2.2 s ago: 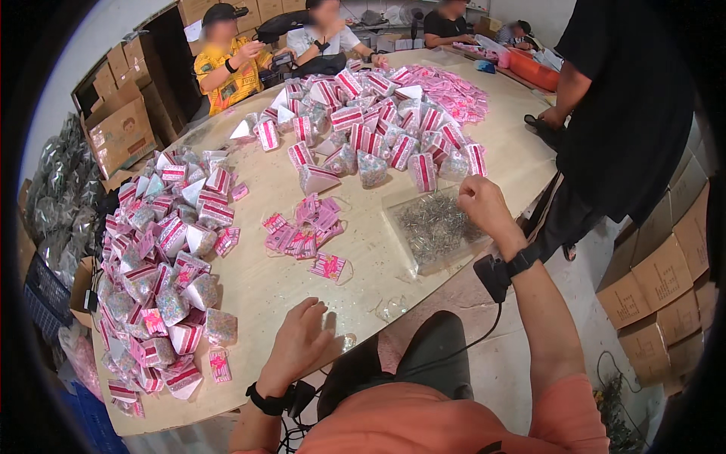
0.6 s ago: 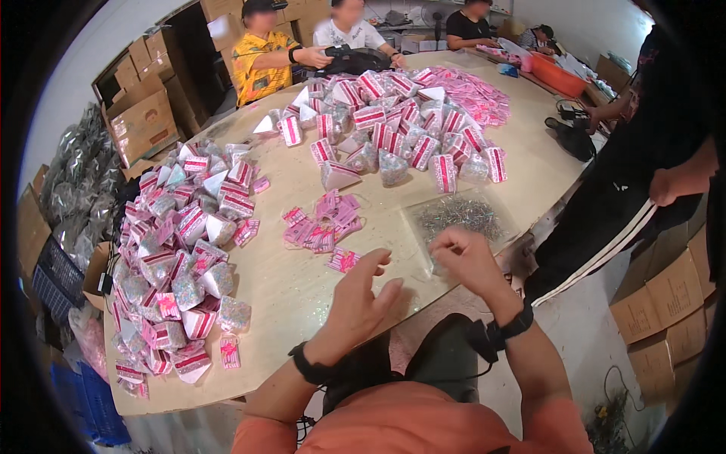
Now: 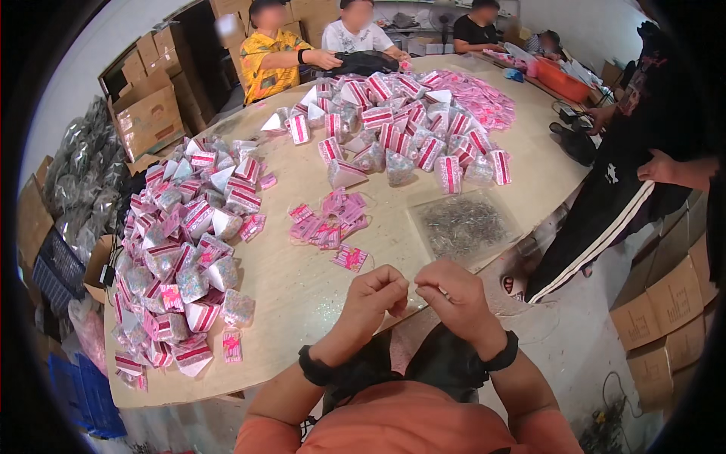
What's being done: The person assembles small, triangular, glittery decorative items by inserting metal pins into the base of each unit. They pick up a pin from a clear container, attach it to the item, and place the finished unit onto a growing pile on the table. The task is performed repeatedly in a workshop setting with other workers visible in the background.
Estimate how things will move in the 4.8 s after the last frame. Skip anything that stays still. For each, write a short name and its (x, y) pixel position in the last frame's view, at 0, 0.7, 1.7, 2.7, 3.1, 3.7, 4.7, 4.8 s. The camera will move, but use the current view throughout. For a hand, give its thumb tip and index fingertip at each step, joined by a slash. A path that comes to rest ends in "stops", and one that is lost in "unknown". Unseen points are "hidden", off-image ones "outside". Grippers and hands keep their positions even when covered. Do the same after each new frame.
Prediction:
pink paper hang tag with string: (301, 212) (304, 215) (337, 241) (402, 294) (389, 309) (386, 308) (400, 322) (392, 323)
small metal pin: (412, 284) (437, 297) (419, 295) (376, 274) (378, 281) (377, 278) (376, 291) (378, 290)
left hand: (403, 281)/(402, 291) (306, 229)/(302, 224) (315, 227)/(325, 240) (368, 283)/(370, 273) (373, 283)/(370, 278) (371, 277)/(367, 277) (371, 291)/(365, 288) (372, 291)/(366, 288)
right hand: (425, 286)/(424, 278) (441, 288)/(439, 288) (424, 282)/(424, 280) (402, 265)/(399, 265) (393, 271)/(391, 273) (393, 268)/(386, 275) (384, 290)/(384, 296) (382, 290)/(383, 295)

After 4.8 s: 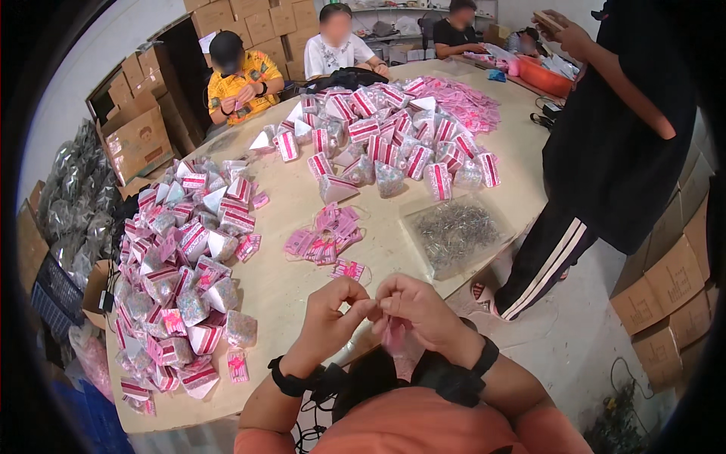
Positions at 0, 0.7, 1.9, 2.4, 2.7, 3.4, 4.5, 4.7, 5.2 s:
glittery cake-slice ornament: (337, 190) (337, 190) (300, 208) (328, 295) (329, 298) (311, 294) (299, 297) stops
pink paper hang tag with string: (394, 333) hidden hidden (393, 346) (394, 351) hidden hidden hidden hidden
small metal pin: (377, 302) (380, 292) hidden (345, 304) (345, 305) (342, 305) stops
left hand: (371, 302)/(365, 300) (369, 280)/(369, 290) (283, 216)/(304, 206) (290, 293)/(334, 275) (296, 296)/(329, 275) (317, 318)/(307, 269) (324, 327)/(286, 272) (328, 325)/(280, 275) (337, 319)/(278, 282)
right hand: (381, 301)/(382, 306) (389, 298)/(390, 292) (392, 308)/(388, 305) (357, 305)/(350, 303) (355, 311)/(347, 307) (351, 313)/(343, 306) (348, 312)/(341, 306) (350, 314)/(343, 308) (351, 314)/(347, 311)

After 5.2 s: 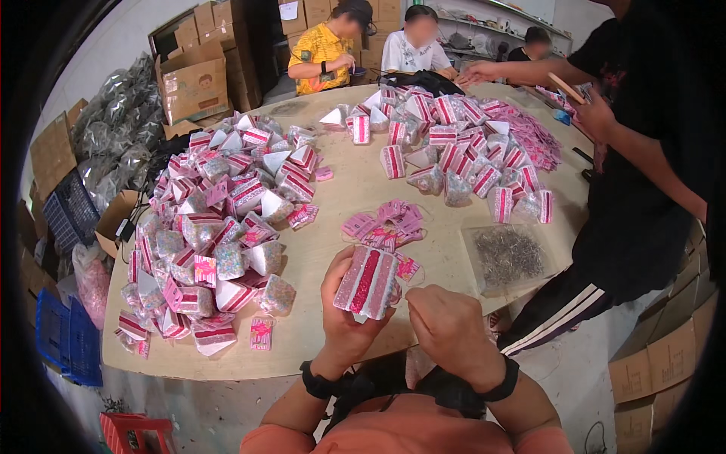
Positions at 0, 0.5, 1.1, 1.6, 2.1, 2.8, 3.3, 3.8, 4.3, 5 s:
glittery cake-slice ornament: (366, 283) (364, 281) (379, 290) (380, 292) (378, 289) (379, 285) (381, 285) (379, 288) (380, 289) (385, 295)
left hand: (395, 309)/(349, 258) (391, 310)/(348, 259) (350, 287)/(373, 258) (389, 306)/(366, 259) (393, 306)/(358, 258) (396, 303)/(357, 258) (400, 306)/(360, 259) (398, 309)/(359, 261) (398, 310)/(357, 262) (397, 309)/(371, 266)

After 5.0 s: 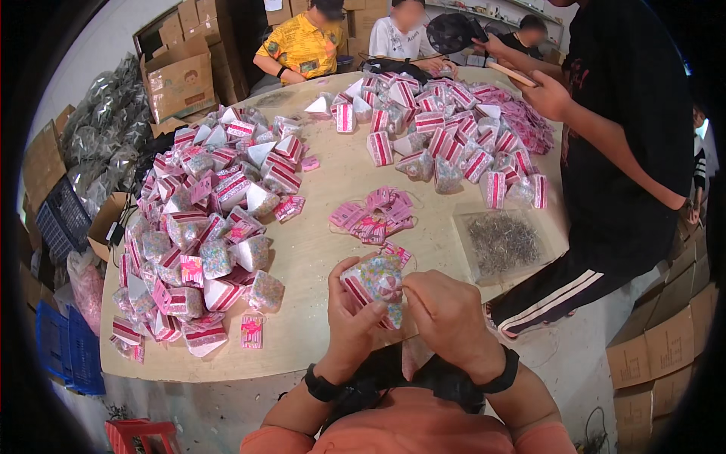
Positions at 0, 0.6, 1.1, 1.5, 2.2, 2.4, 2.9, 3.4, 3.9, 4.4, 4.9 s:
glittery cake-slice ornament: (373, 288) (379, 289) (383, 287) (383, 286) (373, 286) (375, 286) (359, 285) (359, 285) (359, 285) (362, 281) (390, 273)
small metal pin: (400, 285) (405, 286) (411, 282) (414, 281) (420, 282) (421, 285) (413, 305) (409, 315) (408, 320) (416, 311) (414, 290)
left hand: (386, 303)/(358, 258) (389, 301)/(365, 257) (395, 299)/(369, 256) (399, 299)/(369, 256) (381, 289)/(366, 262) (382, 292)/(364, 266) (405, 300)/(412, 305) (408, 315)/(407, 321) (404, 321)/(403, 327) (365, 304)/(337, 259) (395, 305)/(367, 257)
right hand: (411, 294)/(409, 286) (415, 293)/(414, 285) (420, 290)/(421, 284) (424, 289)/(424, 285) (427, 287)/(426, 282) (428, 288)/(427, 284) (421, 306)/(420, 299) (419, 322)/(420, 318) (417, 325)/(418, 320) (423, 318)/(422, 309) (427, 301)/(422, 285)

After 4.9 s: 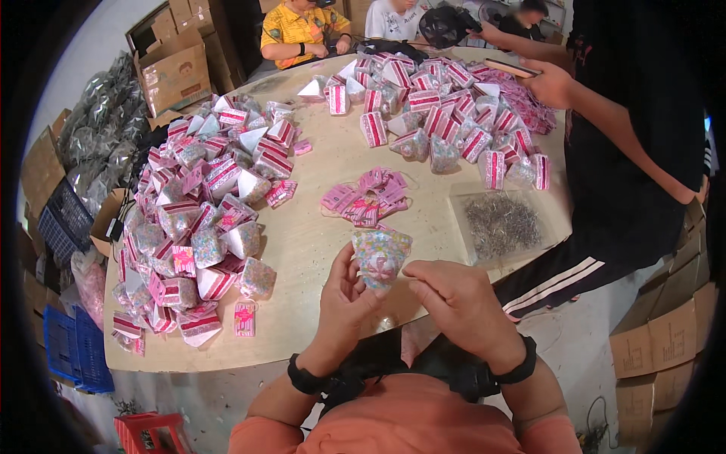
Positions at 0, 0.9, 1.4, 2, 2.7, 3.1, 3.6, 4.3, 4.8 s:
left hand: (385, 291)/(357, 241) (396, 291)/(341, 236) (398, 292)/(341, 238) (398, 293)/(345, 240) (401, 293)/(348, 241) (400, 293)/(344, 242) (402, 292)/(349, 241) (402, 292)/(353, 238) (382, 272)/(358, 239)

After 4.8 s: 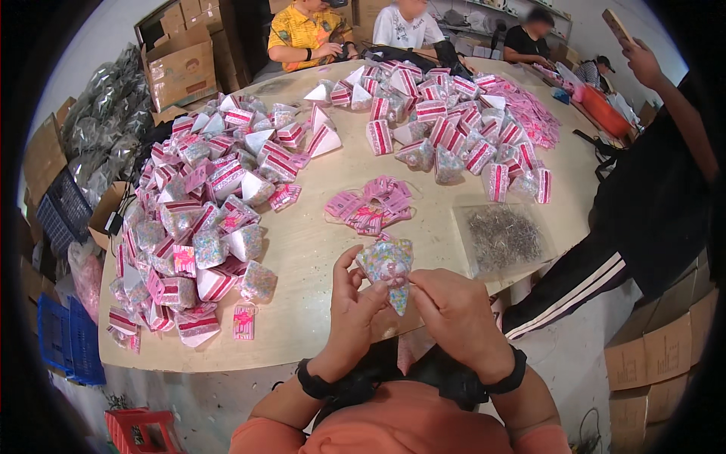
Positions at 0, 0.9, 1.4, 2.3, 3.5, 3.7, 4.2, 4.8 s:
glittery cake-slice ornament: (386, 270) (378, 270) (373, 270) (364, 265) (365, 266) (362, 262) (369, 275) (293, 279)
small metal pin: (406, 280) (406, 283) (400, 284) (392, 286) (392, 286) (389, 284) hidden hidden
left hand: (386, 281)/(362, 247) (394, 294)/(350, 254) (377, 285)/(341, 259) (372, 287)/(330, 261) (373, 286)/(331, 260) (372, 286)/(328, 260) (358, 278)/(347, 253) (294, 289)/(278, 258)
right hand: (415, 290)/(415, 280) (415, 292)/(415, 285) (409, 295)/(408, 283) (401, 287)/(391, 289) (402, 286)/(392, 287) (399, 284)/(389, 286) (400, 260)/(391, 257) (312, 262)/(309, 248)

